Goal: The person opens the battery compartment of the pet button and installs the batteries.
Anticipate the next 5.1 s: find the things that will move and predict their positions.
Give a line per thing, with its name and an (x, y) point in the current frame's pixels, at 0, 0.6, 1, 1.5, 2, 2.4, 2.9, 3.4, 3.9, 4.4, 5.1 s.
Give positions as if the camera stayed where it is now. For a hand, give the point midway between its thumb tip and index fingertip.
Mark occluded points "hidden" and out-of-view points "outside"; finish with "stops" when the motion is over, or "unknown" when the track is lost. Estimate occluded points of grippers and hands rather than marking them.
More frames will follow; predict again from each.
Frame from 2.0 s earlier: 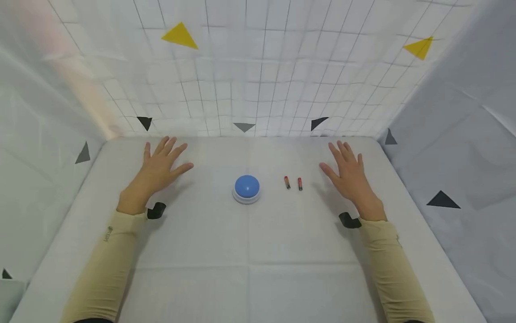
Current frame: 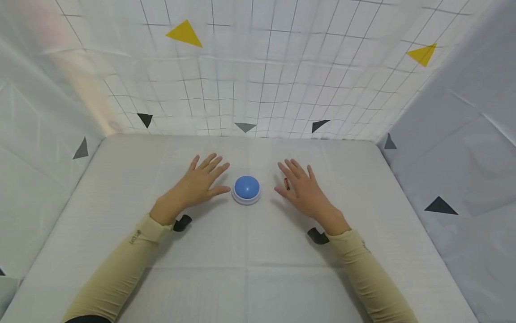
blue and white pet button: (247, 189) (247, 189) (247, 189) (250, 192) (251, 200) (252, 203) (252, 205) stops
left hand: (234, 177) (243, 185) (248, 190) (251, 192) (253, 202) (255, 205) (257, 207) stops

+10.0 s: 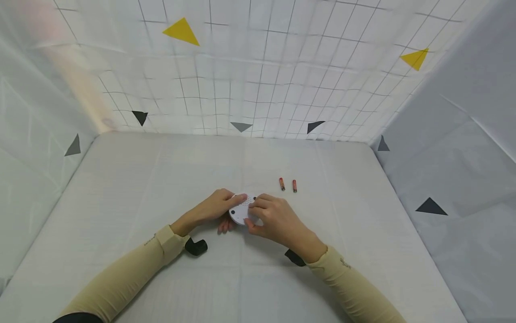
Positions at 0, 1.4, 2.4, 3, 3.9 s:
white battery cover: (244, 214) (244, 213) (245, 219) (263, 205) (295, 183)
right hand: (255, 217) (253, 218) (252, 224) (267, 208) (300, 184)

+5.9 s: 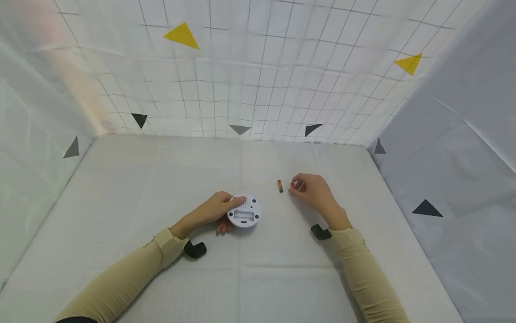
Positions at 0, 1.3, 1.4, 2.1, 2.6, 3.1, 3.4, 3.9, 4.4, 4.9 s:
red and black battery: (292, 187) (286, 185) (285, 186) (272, 193) (261, 203) (255, 210) (252, 214) (246, 214) stops
right hand: (297, 187) (291, 187) (289, 188) (276, 196) (266, 206) (260, 212) (257, 215) (250, 217) (258, 204) (254, 211)

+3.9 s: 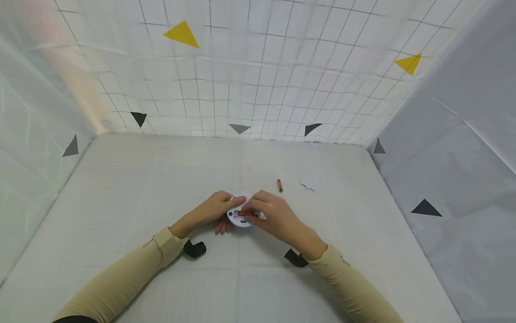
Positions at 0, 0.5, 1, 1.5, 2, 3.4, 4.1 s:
right hand: (250, 216) (258, 204) (253, 210) (253, 211) (252, 211) (274, 186) (278, 191)

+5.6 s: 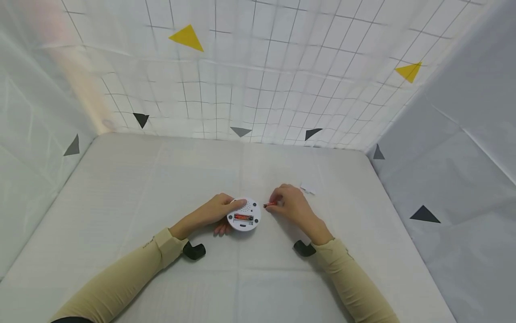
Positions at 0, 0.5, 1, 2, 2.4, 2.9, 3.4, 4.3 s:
red and black battery: (270, 205) (269, 202) (264, 200) (242, 219) (244, 222) (242, 221) stops
right hand: (274, 206) (272, 204) (267, 201) (244, 222) (241, 225) stops

